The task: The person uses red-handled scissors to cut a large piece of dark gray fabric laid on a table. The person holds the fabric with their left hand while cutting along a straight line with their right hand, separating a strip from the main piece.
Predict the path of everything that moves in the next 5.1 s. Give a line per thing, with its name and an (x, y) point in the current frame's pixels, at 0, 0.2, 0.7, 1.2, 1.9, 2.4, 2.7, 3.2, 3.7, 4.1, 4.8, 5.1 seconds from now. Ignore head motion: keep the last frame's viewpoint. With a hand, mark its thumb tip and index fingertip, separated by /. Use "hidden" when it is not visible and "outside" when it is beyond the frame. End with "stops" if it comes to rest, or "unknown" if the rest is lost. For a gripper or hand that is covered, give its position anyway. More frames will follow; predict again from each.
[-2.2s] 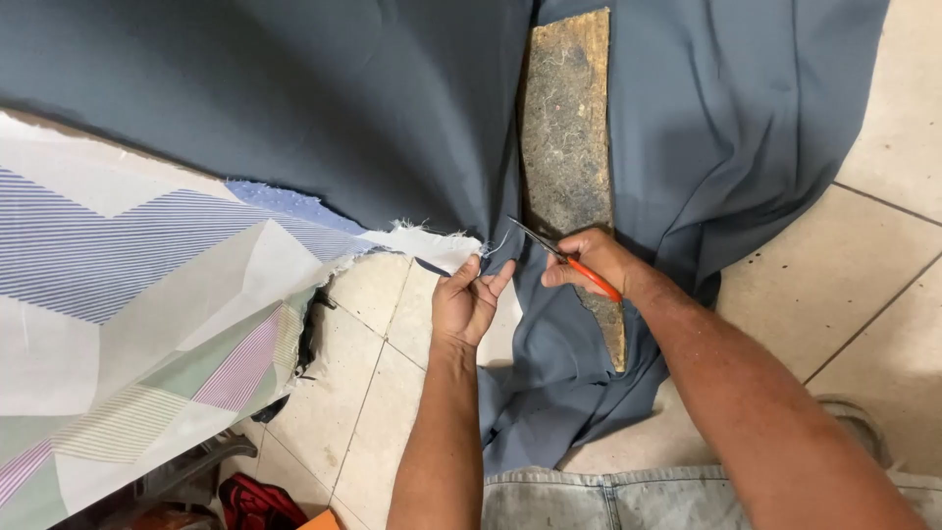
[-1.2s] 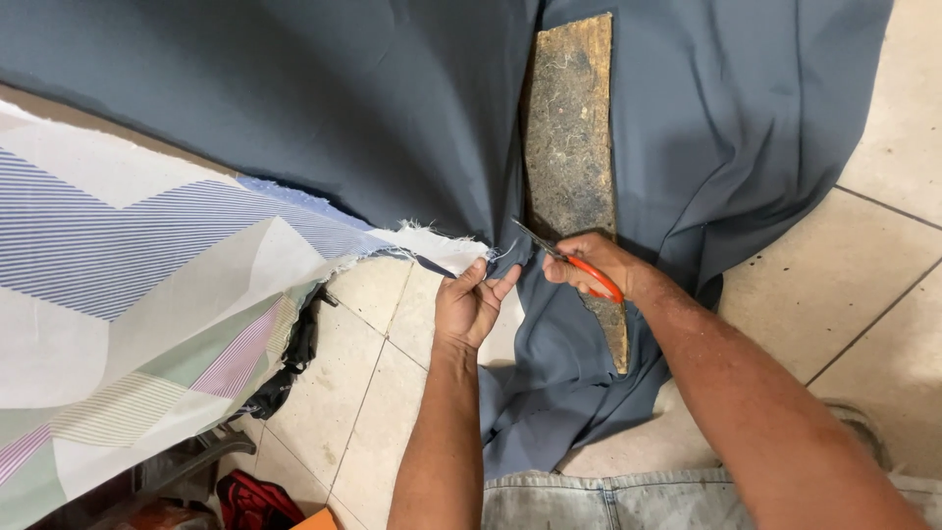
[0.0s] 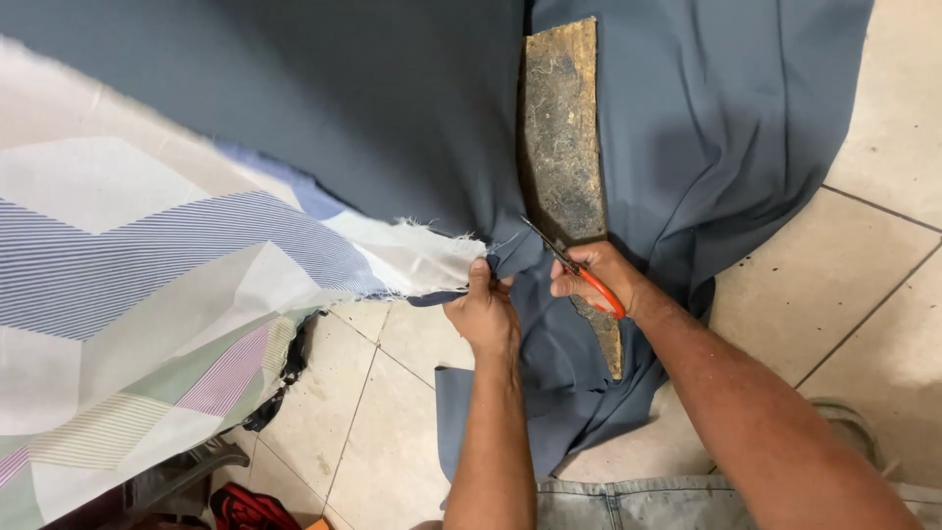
red-handled scissors: (574, 266) (575, 269) (572, 264) (563, 260) (561, 264) (557, 265) (554, 261) (552, 259) (547, 258) (546, 263) (539, 251) (547, 254)
geometric patterned fabric: (159, 294) (163, 307) (157, 308) (151, 313) (148, 318) (140, 326) (139, 328) (141, 324) (134, 319) stops
left hand: (482, 265)/(467, 263) (484, 252)/(469, 252) (485, 261)/(479, 259) (482, 274)/(475, 268) (478, 281)/(472, 270) (478, 278)/(469, 270) (479, 276)/(469, 264) (480, 282)/(472, 271) (484, 279)/(471, 267) (471, 289)/(461, 276) (478, 282)/(466, 266) (479, 285)/(468, 270)
right hand: (548, 292)/(553, 280) (548, 288)/(551, 278) (550, 268)/(549, 277) (538, 268)/(551, 279) (537, 287)/(549, 280) (533, 295)/(538, 280) (526, 286)/(532, 273) (525, 284)/(530, 268) (522, 286)/(530, 270) (521, 288)/(526, 271) (513, 275)/(529, 268) (519, 278)/(534, 267)

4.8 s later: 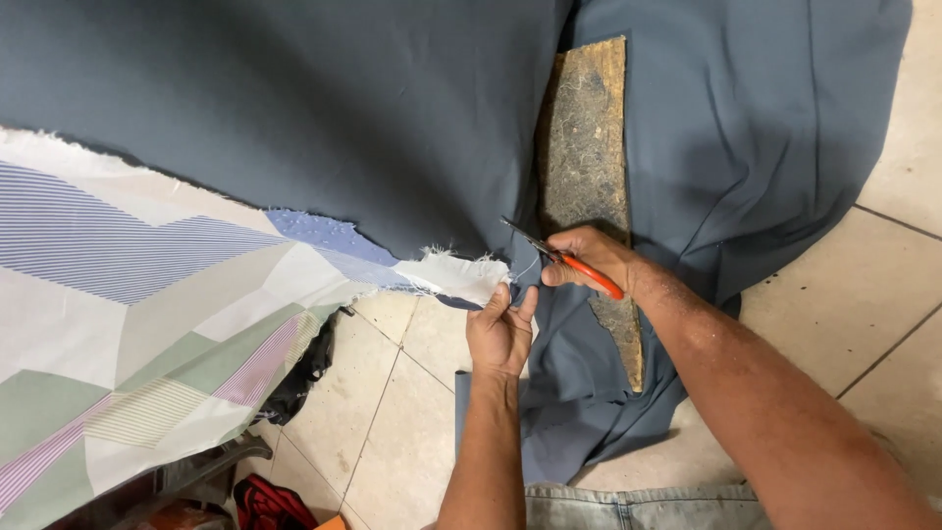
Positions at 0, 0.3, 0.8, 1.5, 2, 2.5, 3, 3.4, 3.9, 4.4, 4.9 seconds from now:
red-handled scissors: (564, 258) (571, 261) (562, 256) (555, 249) (544, 240) (531, 233) (531, 229) (522, 220) (525, 224) (562, 240) (686, 417)
dark gray fabric: (474, 140) (474, 139) (473, 142) (468, 133) (465, 128) (465, 126) (463, 119) (465, 115) (466, 115) (456, 113) (405, 70)
geometric patterned fabric: (181, 306) (183, 308) (180, 308) (162, 309) (158, 301) (155, 299) (148, 300) (145, 297) (148, 294) (148, 296) (39, 300)
left hand: (502, 287)/(491, 271) (504, 290)/(493, 275) (507, 298)/(495, 282) (511, 301)/(498, 284) (514, 299)/(499, 281) (513, 303)/(499, 286) (512, 305)/(499, 289) (514, 302)/(501, 286) (512, 308)/(499, 292) (517, 309)/(504, 291) (558, 459)/(558, 445)
right hand: (537, 281)/(553, 275) (543, 284)/(558, 273) (539, 287)/(551, 273) (528, 275)/(538, 260) (524, 269)/(532, 256) (507, 255)/(522, 254) (505, 250)/(515, 241) (500, 252)/(503, 233) (499, 256)/(510, 243) (532, 262)/(536, 241) (634, 437)/(673, 414)

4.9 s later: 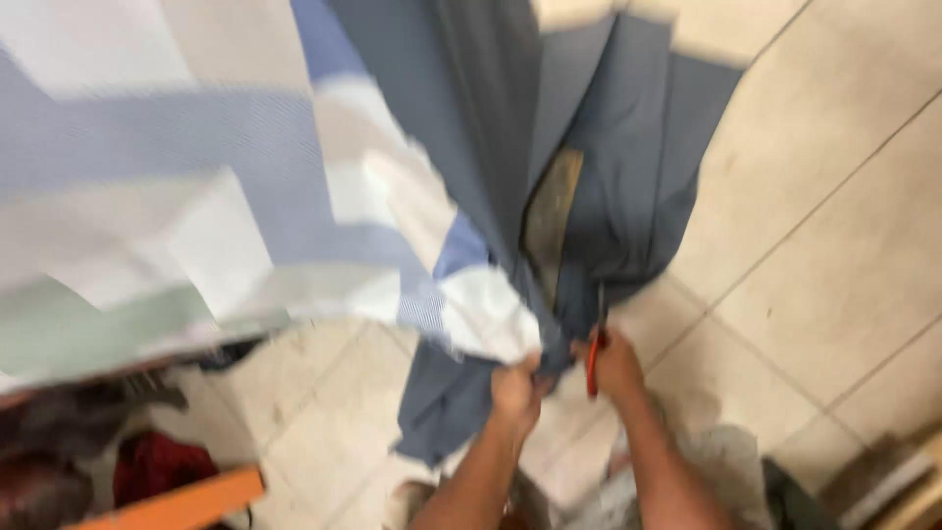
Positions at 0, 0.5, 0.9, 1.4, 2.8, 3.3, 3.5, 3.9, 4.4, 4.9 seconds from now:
red-handled scissors: (598, 339) (567, 361) (605, 377) (665, 513) hidden hidden hidden hidden outside outside
dark gray fabric: (508, 147) (536, 104) (574, 97) (530, 107) outside outside outside hidden outside outside
geometric patterned fabric: (250, 206) (269, 165) (273, 163) (31, 105) outside outside outside hidden hidden hidden
left hand: (541, 348)/(534, 351) (514, 350)/(506, 355) (515, 342)/(512, 334) (473, 350)/(479, 356) outside outside outside unknown
right hand: (574, 345)/(591, 339) (569, 378)/(572, 348) (612, 392)/(611, 376) (635, 501)/(662, 497) unknown

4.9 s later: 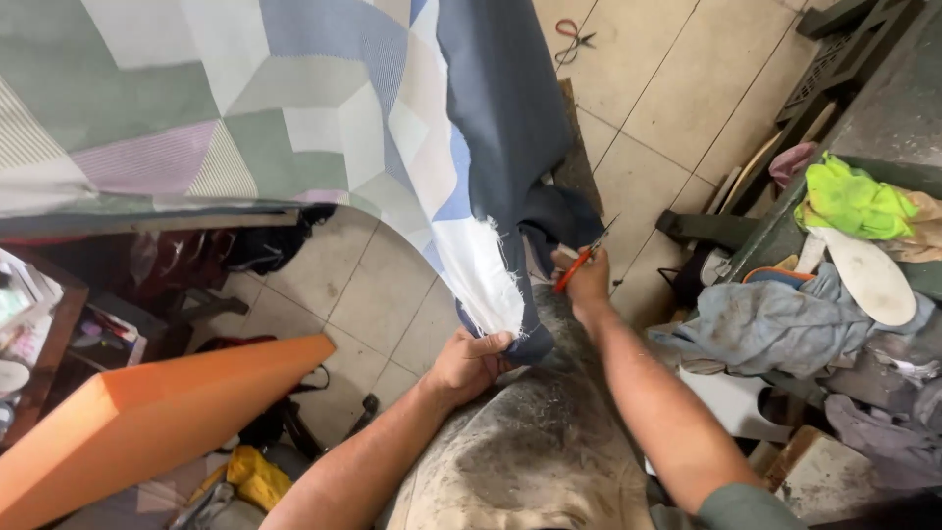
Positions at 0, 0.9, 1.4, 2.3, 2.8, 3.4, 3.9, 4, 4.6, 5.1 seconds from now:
red-handled scissors: (583, 258) (810, 12) outside outside outside outside outside outside outside outside
dark gray fabric: (509, 125) (590, 45) outside outside outside outside outside outside outside outside
geometric patterned fabric: (287, 110) (290, 75) (348, 1) outside outside outside outside outside outside outside
left hand: (518, 334)/(515, 316) (559, 263)/(555, 234) (622, 113)/(610, 113) outside outside outside outside outside outside outside
right hand: (553, 252)/(582, 248) (825, 43)/(804, 5) outside outside outside outside outside outside outside outside

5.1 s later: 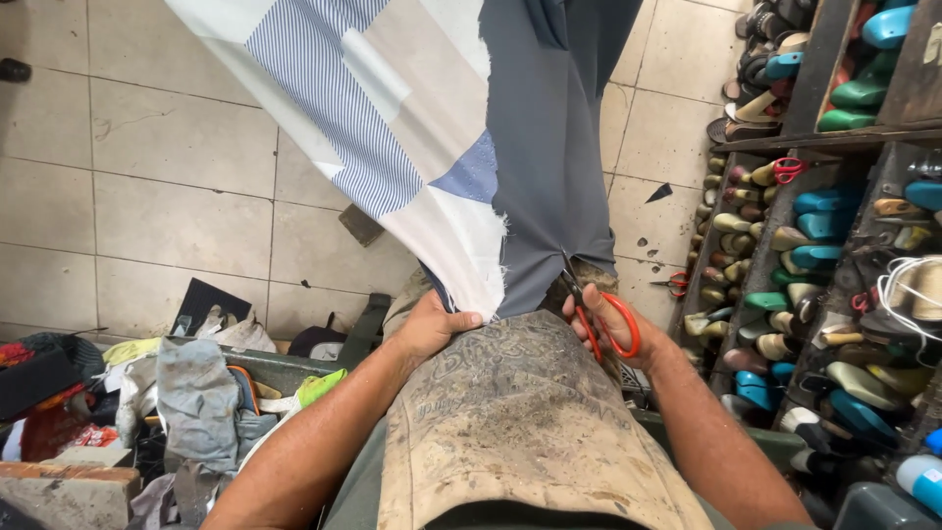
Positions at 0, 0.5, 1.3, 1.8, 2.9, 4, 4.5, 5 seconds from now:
red-handled scissors: (587, 302) (587, 303) (579, 307) (569, 286) (551, 237) (533, 208) (526, 213) (515, 191)
dark gray fabric: (546, 147) (554, 152) (558, 158) (560, 147) (558, 121) (547, 101) (542, 96) (539, 83)
geometric patterned fabric: (386, 118) (385, 116) (378, 116) (364, 105) (348, 100) (334, 90) (324, 95) (315, 91)
left hand: (490, 317)/(479, 295) (484, 325)/(477, 298) (480, 338)/(474, 310) (473, 344)/(466, 318) (463, 337)/(453, 311) (438, 349)/(440, 319) (419, 357)/(421, 324) (403, 360)/(407, 326)
right hand: (591, 282)/(569, 317) (592, 281)/(569, 311) (578, 292)/(560, 316) (568, 268)/(552, 296) (545, 215)/(535, 245) (525, 183)/(524, 220) (512, 188)/(520, 222) (505, 167)/(516, 202)

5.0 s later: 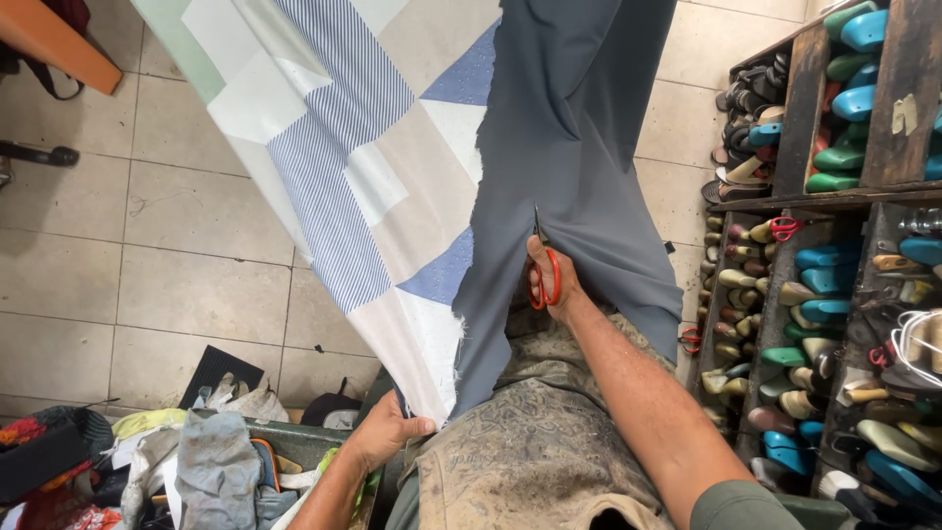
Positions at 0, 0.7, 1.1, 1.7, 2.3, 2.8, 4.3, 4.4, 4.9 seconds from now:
red-handled scissors: (540, 258) (530, 244) (520, 236) (514, 234) (514, 232) (509, 227) (548, 205) (553, 219) (535, 203)
dark gray fabric: (558, 162) (555, 147) (548, 144) (541, 144) (538, 136) (536, 130) (534, 78) (541, 85) (512, 111)
geometric patterned fabric: (358, 174) (343, 165) (337, 172) (323, 170) (317, 170) (312, 168) (315, 137) (340, 141) (322, 169)
left hand: (437, 425)/(437, 390) (414, 430)/(418, 400) (403, 435)/(405, 404) (382, 435)/(384, 410) (374, 436)/(377, 414) (364, 436)/(364, 411) (366, 399)/(368, 369) (364, 381)/(366, 354) (359, 436)/(359, 419)
right hand: (530, 236)/(541, 267) (519, 222)/(519, 252) (510, 218)/(517, 248) (505, 218)/(504, 244) (499, 222)/(510, 244) (500, 214)/(504, 241) (541, 214)/(557, 198) (557, 219)/(561, 218) (510, 193)/(531, 209)

